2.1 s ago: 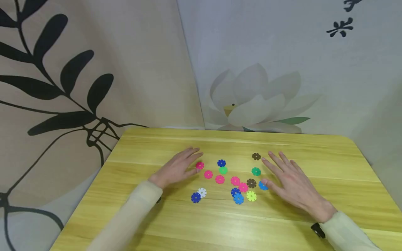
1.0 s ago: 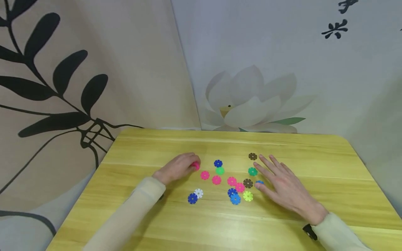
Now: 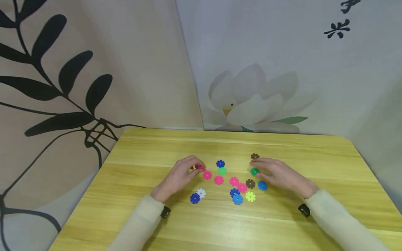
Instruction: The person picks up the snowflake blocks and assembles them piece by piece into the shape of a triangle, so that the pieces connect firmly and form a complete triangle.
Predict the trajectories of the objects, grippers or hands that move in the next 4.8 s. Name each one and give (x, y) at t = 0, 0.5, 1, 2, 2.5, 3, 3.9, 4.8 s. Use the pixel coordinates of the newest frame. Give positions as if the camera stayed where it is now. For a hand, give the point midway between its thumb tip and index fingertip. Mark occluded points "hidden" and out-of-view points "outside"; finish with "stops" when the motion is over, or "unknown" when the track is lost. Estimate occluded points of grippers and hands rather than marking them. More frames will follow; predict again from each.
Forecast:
pink snowflake block: (200, 168) (202, 167) (209, 170) (215, 168) (222, 171) (226, 170) stops
teal green snowflake block: (254, 171) (255, 170) (256, 170) (252, 167) (247, 169) (242, 168) (238, 169) (234, 171)
left hand: (200, 170) (202, 170) (208, 170) (211, 166) (218, 168) (221, 168) stops
right hand: (249, 169) (249, 169) (251, 171) (248, 171) (244, 172) (238, 172) (235, 173) (231, 173)

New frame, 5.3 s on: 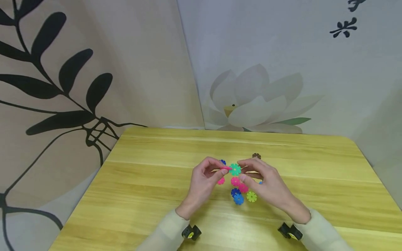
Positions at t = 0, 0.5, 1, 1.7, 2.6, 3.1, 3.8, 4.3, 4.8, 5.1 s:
pink snowflake block: (226, 169) (229, 171) (228, 171) (225, 176) (220, 175) (220, 175) (221, 174) (222, 175) stops
teal green snowflake block: (235, 169) (237, 172) (237, 172) (235, 176) (229, 175) (228, 175) (230, 174) (230, 175) stops
light blue snowflake block: (261, 183) (261, 183) (261, 183) (261, 183) (261, 183) (267, 185) (261, 174) (251, 175) (243, 176) (242, 177)
left hand: (222, 168) (224, 172) (228, 172) (231, 177) (225, 176) (225, 175) (226, 175) (227, 176) stops
right hand: (234, 170) (236, 170) (236, 170) (240, 172) (259, 183) (261, 185) (256, 176) (246, 176) (238, 178) (237, 179)

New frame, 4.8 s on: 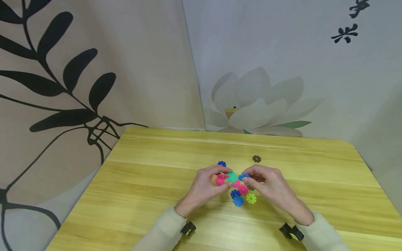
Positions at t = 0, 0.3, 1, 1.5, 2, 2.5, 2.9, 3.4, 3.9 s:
light blue snowflake block: (244, 177) (242, 177) (239, 178) (239, 180) (239, 181) (241, 177) (238, 178) (237, 177) (233, 179)

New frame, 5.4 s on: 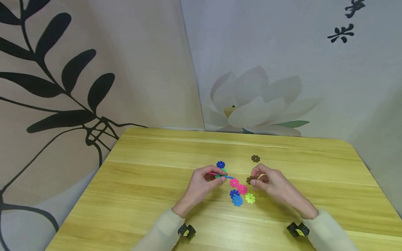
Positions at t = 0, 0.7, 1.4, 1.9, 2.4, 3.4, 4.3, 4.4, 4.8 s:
brown snowflake block: (251, 181) (243, 180) (242, 178) (243, 179) (241, 178) (242, 176) (237, 174) stops
right hand: (247, 180) (240, 178) (236, 176) (236, 176) (234, 175) (236, 170) (251, 159) stops

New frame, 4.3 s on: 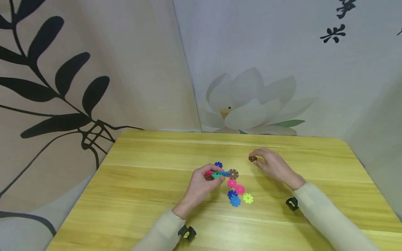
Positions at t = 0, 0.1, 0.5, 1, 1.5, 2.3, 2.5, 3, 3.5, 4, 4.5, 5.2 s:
pink snowflake block: (209, 174) (209, 173) (209, 173) (209, 173) (208, 174) (208, 174) (208, 174) (208, 175) (208, 171) (212, 163) (225, 147) (223, 145)
teal green snowflake block: (217, 175) (217, 175) (217, 175) (217, 174) (216, 175) (215, 176) (215, 177) (215, 177) (215, 173) (220, 166) (228, 154) (226, 153)
light blue snowflake block: (225, 174) (226, 173) (225, 173) (226, 173) (225, 174) (224, 174) (224, 174) (224, 175) (224, 173) (226, 171) (231, 161) (228, 160)
brown snowflake block: (252, 158) (252, 158) (252, 157) (256, 161) (251, 170) (243, 175) (242, 175) (240, 176) (237, 178) (236, 179) (235, 175) (232, 175)
left hand: (221, 176) (221, 176) (220, 176) (222, 173) (222, 176) (221, 176) (221, 177) (222, 178) (222, 174) (214, 154) (218, 169) (225, 174)
right hand: (248, 159) (247, 158) (247, 158) (252, 162) (246, 171) (239, 176) (238, 176) (237, 179) (234, 179) (235, 180) (235, 176) (230, 176)

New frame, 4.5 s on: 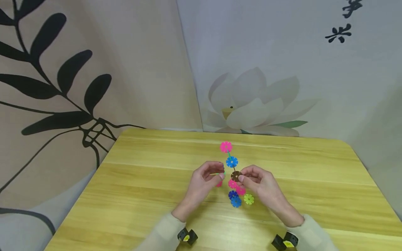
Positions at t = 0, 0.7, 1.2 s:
brown snowflake block: (234, 169) (231, 169) (226, 168)
brown snowflake block: (236, 176) (232, 176) (227, 175)
left hand: (219, 170) (225, 175) (221, 174)

